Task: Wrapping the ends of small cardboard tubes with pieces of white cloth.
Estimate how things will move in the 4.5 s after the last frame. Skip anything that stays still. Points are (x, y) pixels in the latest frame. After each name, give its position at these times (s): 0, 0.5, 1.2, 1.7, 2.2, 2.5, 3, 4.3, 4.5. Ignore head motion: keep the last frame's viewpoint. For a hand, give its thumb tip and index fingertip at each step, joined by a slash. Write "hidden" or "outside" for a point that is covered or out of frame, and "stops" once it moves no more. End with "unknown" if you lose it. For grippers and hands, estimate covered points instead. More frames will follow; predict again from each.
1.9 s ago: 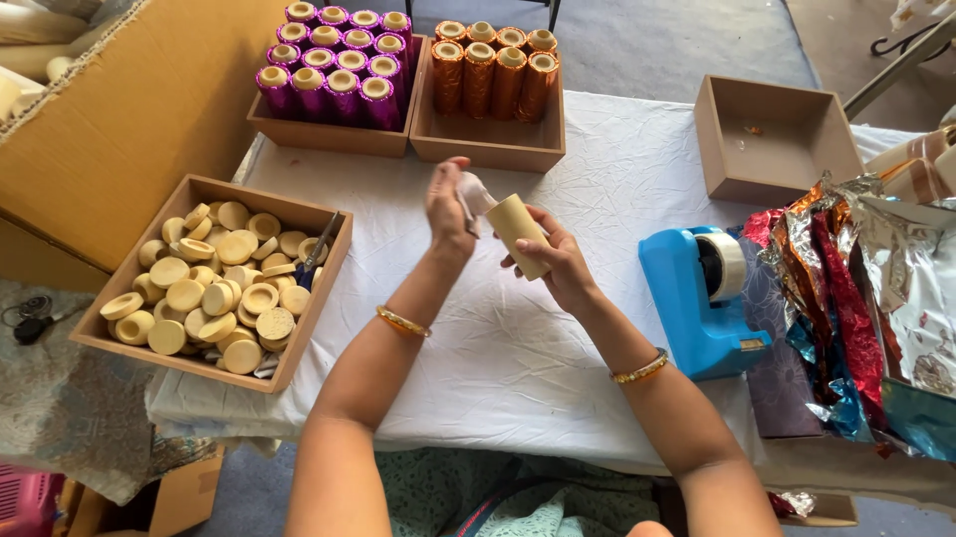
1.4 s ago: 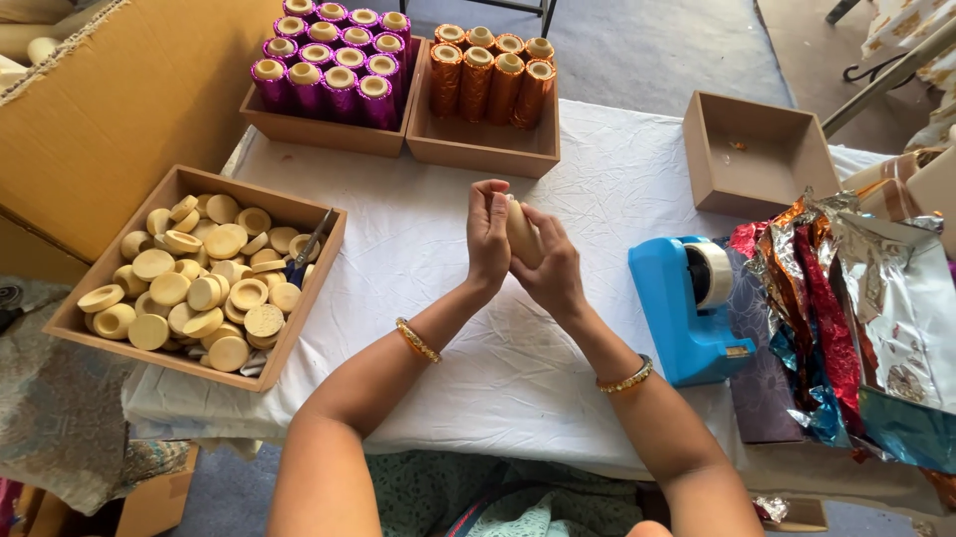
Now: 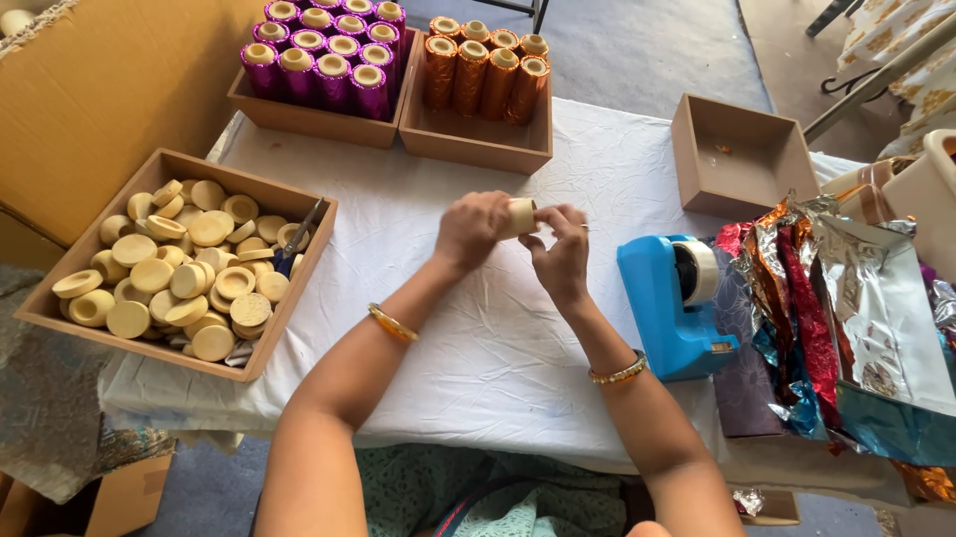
beige cardboard tube: (511, 218) (509, 223) (499, 221) (497, 225) (503, 224) (509, 228) (497, 229) (492, 232) (513, 229)
folded white cloth: hidden (506, 207) (495, 205) (497, 204) (497, 206) (497, 207) (497, 209) (492, 214) (490, 217)
left hand: (506, 197)/(508, 206) (505, 198)/(503, 212) (493, 194)/(492, 208) (497, 194)/(501, 212) (506, 193)/(505, 207) (508, 208)/(503, 218) (496, 194)/(496, 216) (492, 198)/(488, 219) (524, 212)/(518, 216)
right hand: (519, 239)/(530, 223) (517, 239)/(526, 230) (512, 235)/(518, 225) (513, 247)/(519, 242) (516, 241)/(520, 246) (509, 244)/(516, 238) (509, 250)/(519, 246) (503, 251)/(513, 245) (510, 243)/(516, 233)

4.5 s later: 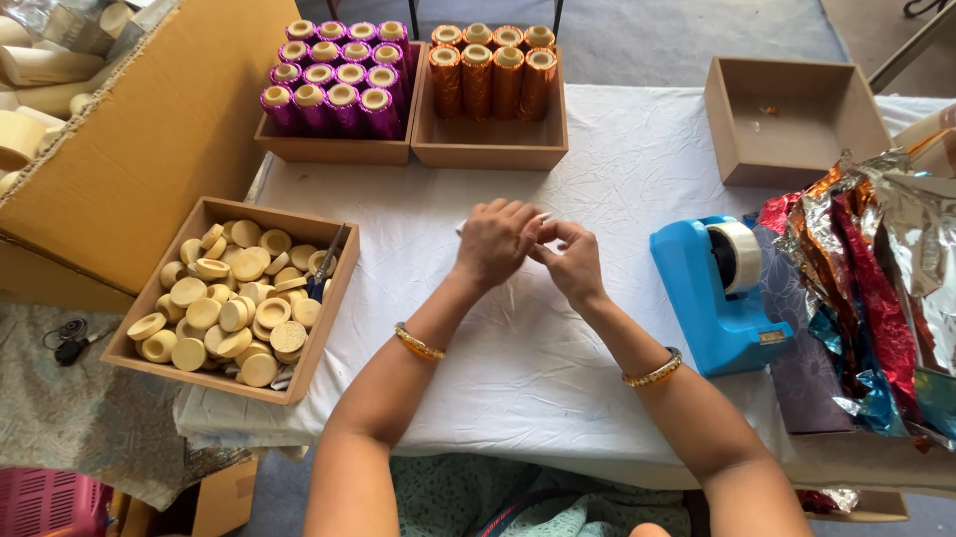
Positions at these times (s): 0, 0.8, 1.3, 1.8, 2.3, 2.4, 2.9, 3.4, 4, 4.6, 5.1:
beige cardboard tube: (526, 233) (535, 230) (533, 230) (526, 228) (517, 233) (511, 231) (525, 225) (523, 234) (562, 213) (523, 239) (511, 250)
folded white cloth: (500, 224) (505, 222) (507, 226) (491, 229) (495, 218) (507, 212) (505, 239) (503, 263) (479, 197) (509, 202) (482, 204)
left hand: (532, 215)/(530, 219) (539, 213)/(540, 219) (539, 216)/(542, 212) (523, 205)/(518, 222) (521, 206)/(515, 219) (510, 202)/(513, 215) (523, 198)/(534, 212) (500, 206)/(522, 224) (473, 182)/(470, 169) (512, 200)/(515, 182) (492, 186)/(500, 187)
right hand: (526, 246)/(531, 236) (525, 248)/(529, 244) (531, 241)/(535, 237) (529, 242)/(537, 232) (527, 255)/(536, 248) (522, 251)/(535, 240) (524, 243)/(534, 243) (510, 261)/(530, 231) (538, 236)/(559, 200) (507, 258)/(523, 206) (498, 277)/(507, 217)

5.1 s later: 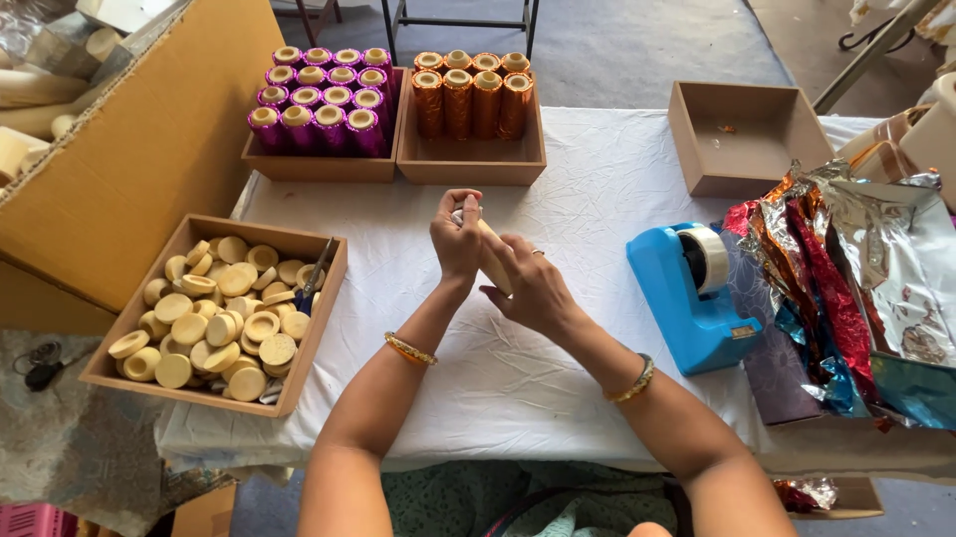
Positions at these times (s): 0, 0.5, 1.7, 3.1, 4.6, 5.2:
beige cardboard tube: (493, 258) (497, 259) (510, 251) (572, 208) (573, 193) (573, 193)
folded white cloth: (463, 215) (463, 218) (478, 210) (486, 176) (496, 219) (484, 224)
left hand: (473, 196)/(480, 198) (473, 197)/(482, 200) (486, 199)/(493, 199) (480, 205)/(477, 166) (482, 224)/(493, 214) (495, 227)/(490, 188)
right hand: (481, 285)/(488, 225) (492, 281)/(490, 234) (518, 250)/(501, 224) (555, 230)/(587, 171) (781, 461)/(782, 473) (480, 276)/(487, 209)

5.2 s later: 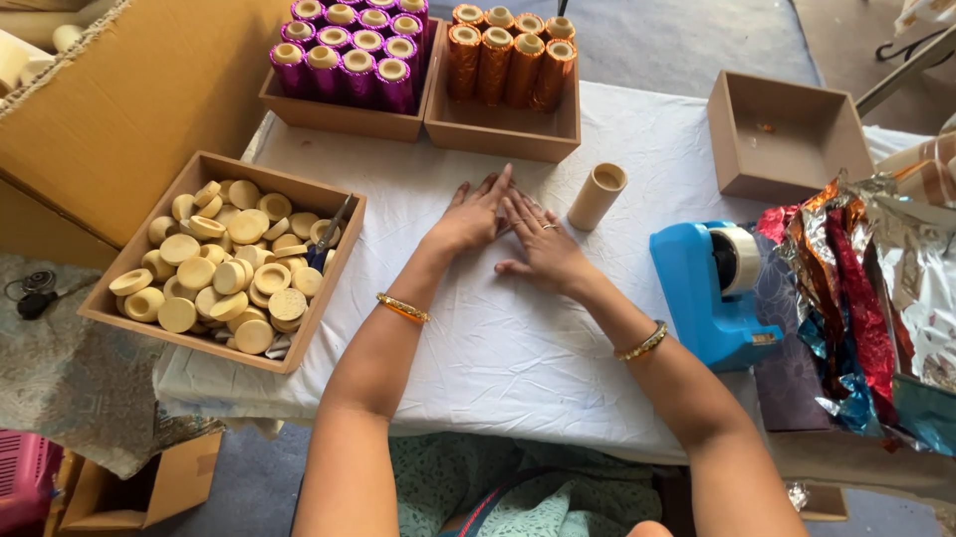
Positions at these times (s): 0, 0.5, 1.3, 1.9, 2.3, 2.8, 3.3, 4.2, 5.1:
folded white cloth: (502, 215) (516, 209) (511, 205) (503, 201) (503, 201) (503, 201) (503, 201) (555, 219) (580, 197)
round wooden cap: hidden hidden hidden hidden hidden (309, 196) (525, 242) hidden (527, 230)
left hand: (510, 218)/(510, 176) (507, 213)/(514, 178) (532, 229)/(532, 185) (434, 266)/(442, 195) (306, 226)/(322, 207) (320, 204)/(309, 191) (517, 243)/(519, 242) (545, 218)/(541, 212) (520, 198)/(520, 187)
right hand: (492, 268)/(507, 199) (523, 273)/(530, 224) (529, 275)/(530, 236) (530, 269)/(532, 234) (526, 255)/(540, 238) (524, 253)/(535, 240) (559, 210)/(565, 214) (543, 239)/(540, 233) (568, 200)/(579, 191)

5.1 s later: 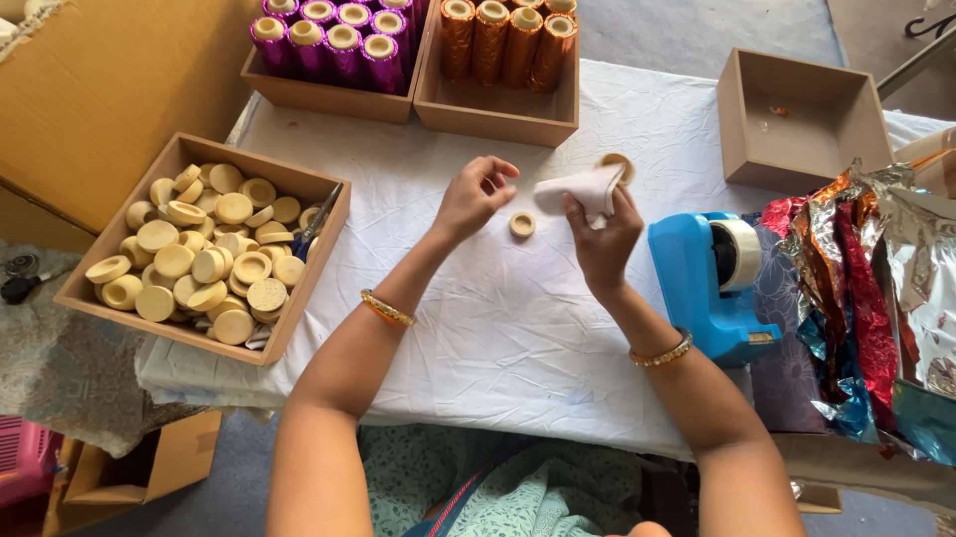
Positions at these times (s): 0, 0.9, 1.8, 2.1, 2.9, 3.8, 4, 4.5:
folded white cloth: (580, 192) (529, 215) (523, 223) (521, 225) (521, 226) (533, 222) (520, 233) (539, 212)
left hand: (515, 190)/(516, 179) (532, 236)/(544, 187) (528, 236)/(544, 162) (524, 237)/(552, 171) (529, 241)/(556, 179) (526, 245)/(550, 168) (529, 237)/(548, 166) (520, 247)/(549, 164)
right hand: (566, 195)/(579, 186) (539, 237)/(526, 225) (541, 238)/(516, 217) (538, 231)/(517, 218) (540, 229)/(524, 225) (552, 222)/(538, 212) (535, 238)/(517, 229) (561, 217)/(545, 211)

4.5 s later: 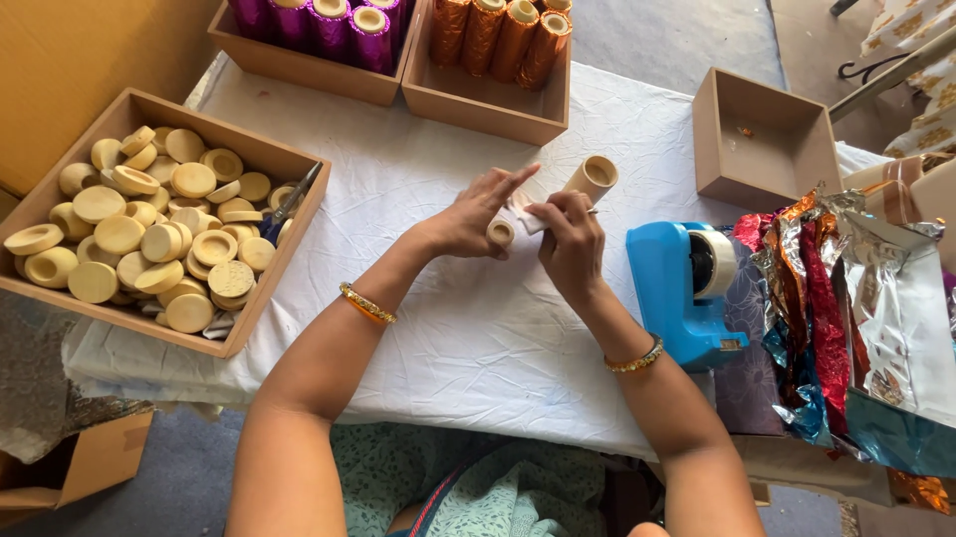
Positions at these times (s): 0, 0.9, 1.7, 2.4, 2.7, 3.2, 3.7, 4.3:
folded white cloth: (527, 210) (503, 231) (500, 226) (501, 231) (499, 232) (498, 234) (508, 229) (504, 228)
right hand: (547, 217)/(533, 210) (508, 241)/(504, 229) (506, 246)/(496, 233) (501, 252)/(494, 235) (510, 250)/(494, 238) (495, 250)/(488, 233) (510, 236)/(509, 219) (518, 231)/(511, 218)

